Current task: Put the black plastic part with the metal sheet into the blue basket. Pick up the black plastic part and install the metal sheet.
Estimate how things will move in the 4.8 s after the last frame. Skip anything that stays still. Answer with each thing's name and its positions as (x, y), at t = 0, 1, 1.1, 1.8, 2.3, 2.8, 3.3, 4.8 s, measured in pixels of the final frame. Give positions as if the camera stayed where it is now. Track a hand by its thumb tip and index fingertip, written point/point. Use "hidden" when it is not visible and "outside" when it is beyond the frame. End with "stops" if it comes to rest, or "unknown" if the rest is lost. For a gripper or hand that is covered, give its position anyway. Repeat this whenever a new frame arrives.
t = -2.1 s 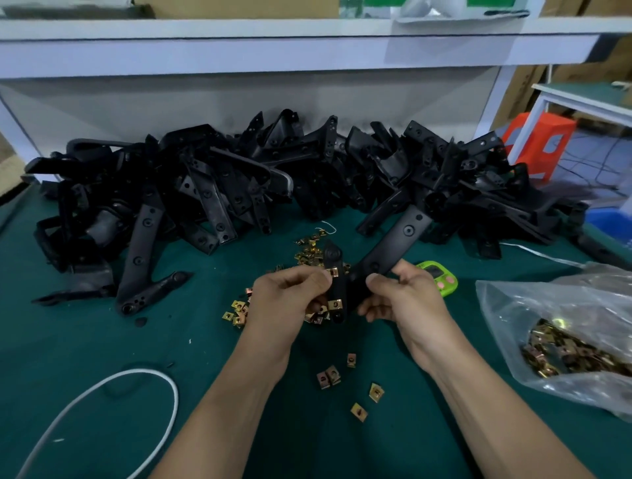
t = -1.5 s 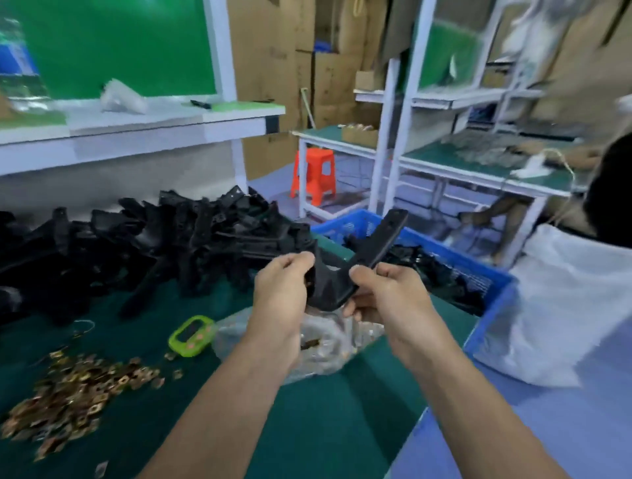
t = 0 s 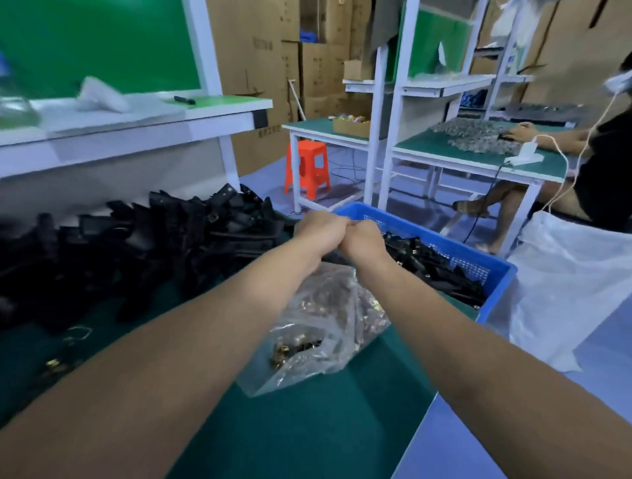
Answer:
black plastic bracket: outside outside outside (8, 332) (31, 412) (64, 391) (32, 412) outside
left hand: (341, 218)/(340, 222) (3, 429)/outside (1, 426)/(9, 408) outside (2, 440)/(5, 408) outside outside outside
right hand: (340, 243)/(339, 245) outside outside (63, 305)/(62, 317) (80, 353)/(69, 360) (89, 371)/(64, 383) (61, 394)/(41, 401) (49, 416)/(40, 419)

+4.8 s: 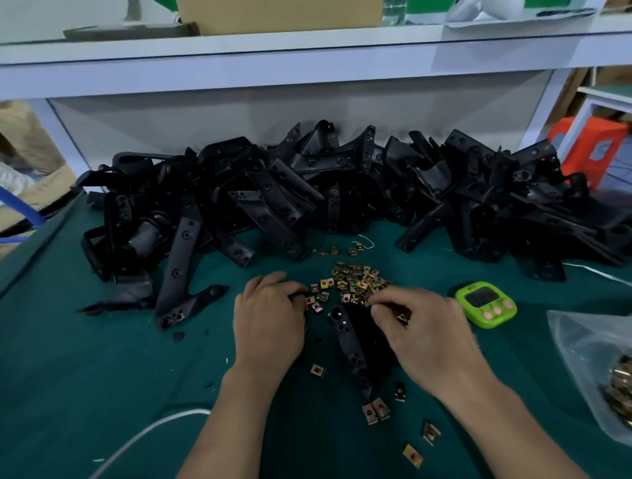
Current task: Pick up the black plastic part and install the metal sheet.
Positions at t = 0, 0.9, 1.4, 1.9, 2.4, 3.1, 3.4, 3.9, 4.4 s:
black plastic bracket: (363, 341) (363, 341) (363, 341) (363, 341) (363, 341) (371, 300) (368, 301) stops
brass metal clip: hidden (351, 289) (368, 291) (364, 292) (365, 297) (328, 299) (336, 289) (337, 289) (349, 297)
left hand: (300, 294)/(309, 287) (337, 287)/(338, 285) (358, 301)/(363, 285) (355, 301)/(365, 286) (361, 300)/(364, 283) (324, 297)/(329, 298) (338, 288)/(346, 287) (335, 292)/(344, 293) (346, 297)/(350, 304)
right hand: (375, 303)/(368, 302) (372, 296)/(365, 281) (379, 288)/(374, 295) (365, 296)/(362, 306) (370, 296)/(359, 313) (375, 312)/(376, 287) (368, 317)/(365, 284) (372, 312)/(372, 278) (374, 318)/(367, 289)

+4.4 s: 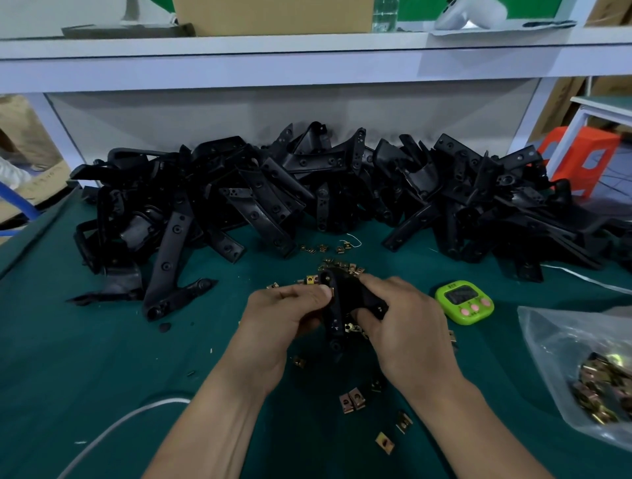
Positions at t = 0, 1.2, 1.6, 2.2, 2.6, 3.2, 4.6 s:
black plastic bracket: (348, 298) (342, 299) (344, 299) (347, 296) (348, 298) (362, 285) (357, 287)
brass metal clip: (330, 290) (323, 284) (325, 282) (328, 278) (329, 281) (348, 266) (341, 270)
brass metal clip: hidden hidden hidden hidden (293, 293) (327, 305) (338, 304)
left hand: (327, 291)/(330, 297) (273, 302)/(283, 296) (274, 300)/(283, 289) (292, 312)/(299, 308) (291, 297)/(292, 299) (333, 314)/(326, 298) (328, 278)/(344, 300)
right hand: (355, 312)/(349, 283) (345, 310)/(346, 282) (348, 311)/(348, 285) (347, 310)/(349, 285) (348, 309)/(351, 282) (357, 297)/(359, 269) (357, 298)/(357, 272)

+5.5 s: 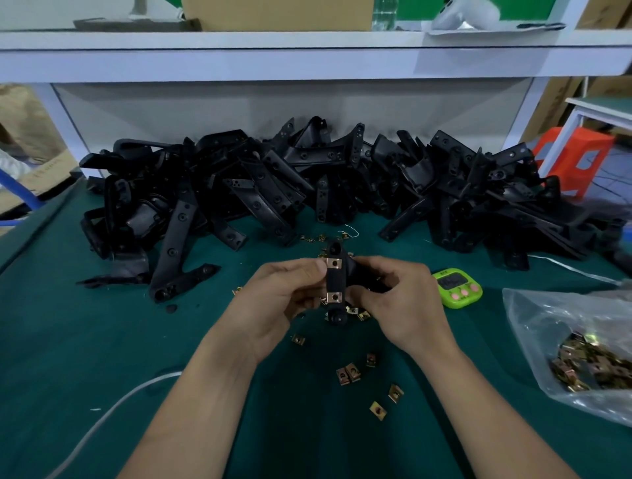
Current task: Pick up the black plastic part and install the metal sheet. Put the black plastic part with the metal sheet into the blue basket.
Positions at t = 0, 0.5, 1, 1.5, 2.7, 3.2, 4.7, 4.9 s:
black plastic bracket: (351, 277) (552, 301) outside hidden hidden hidden hidden hidden
black plastic bracket: (324, 201) (324, 201) (324, 201) (324, 201) (324, 201) (318, 169) (367, 230) (376, 266)
brass metal clip: (334, 264) (520, 230) hidden hidden hidden hidden hidden hidden
left hand: (324, 265)/(337, 270) (491, 250)/(522, 225) outside outside (278, 257)/(265, 241) (291, 266)/(299, 252) (337, 247)/(307, 203) (325, 256)/(338, 248)
right hand: (345, 292)/(344, 261) (540, 335)/(544, 282) outside outside (359, 227)/(355, 209) (328, 179)/(329, 191) (355, 276)/(349, 251) (367, 292)/(365, 296)

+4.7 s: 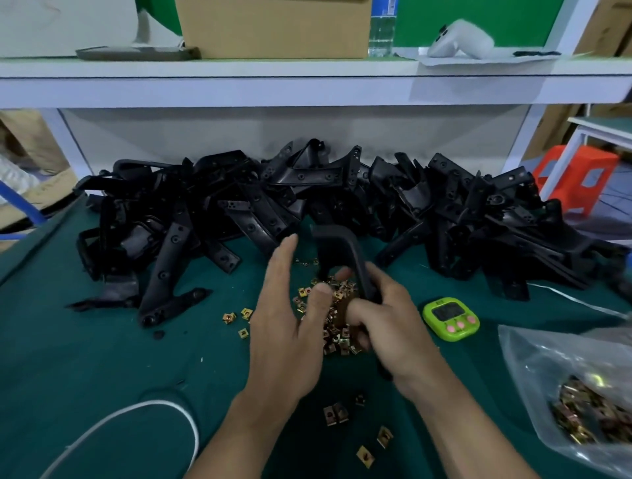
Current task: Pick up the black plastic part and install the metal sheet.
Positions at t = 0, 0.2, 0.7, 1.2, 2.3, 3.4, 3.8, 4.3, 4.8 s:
black plastic bracket: (355, 262) (365, 299) (340, 297) (341, 305) (337, 310) (336, 310) (336, 309) (337, 307) (340, 303)
brass metal clip: hidden hidden hidden hidden (294, 297) (309, 307) (305, 300) (311, 301) (317, 296)
left hand: (324, 280)/(295, 233) (314, 285)/(328, 278) (319, 286)/(323, 314) (238, 310)/(256, 306) (290, 299)/(293, 294) (313, 314)/(310, 302) (302, 306)/(301, 297) (309, 300)/(311, 289) (317, 297)/(317, 293)
right hand: (343, 308)/(338, 283) (356, 326)/(354, 329) (353, 289)/(371, 330) (362, 288)/(384, 330) (357, 294)/(384, 339) (355, 296)/(385, 334) (355, 289)/(370, 321) (358, 291)/(374, 325) (358, 290)/(392, 332)

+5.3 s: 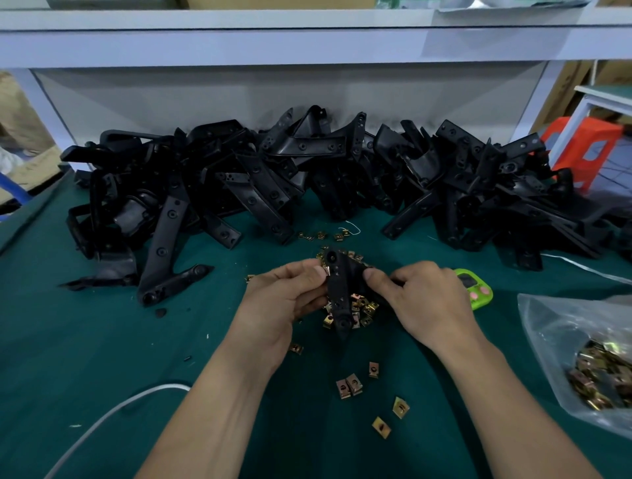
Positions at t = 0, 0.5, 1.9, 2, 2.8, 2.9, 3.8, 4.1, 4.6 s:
brass metal clip: (327, 270) (328, 281) (336, 255) (337, 253) (338, 254) (337, 254) (329, 264) (326, 261) (322, 264)
brass metal clip: hidden hidden (314, 283) (318, 284) (324, 289) (325, 290) (327, 297) (325, 295) (331, 296)
left hand: (324, 268)/(320, 263) (329, 282)/(321, 276) (308, 283)/(316, 275) (310, 287)/(320, 277) (321, 292)/(328, 282) (321, 290)/(327, 279) (320, 303)/(320, 285) (319, 300)/(323, 277) (324, 297)/(331, 275)
right hand: (367, 269)/(401, 305) (357, 272)/(400, 305) (367, 260)/(387, 306) (367, 260)/(376, 299) (370, 260)/(383, 297) (369, 260)/(374, 291) (363, 264)/(402, 304) (361, 264)/(399, 303) (357, 269)/(393, 307)

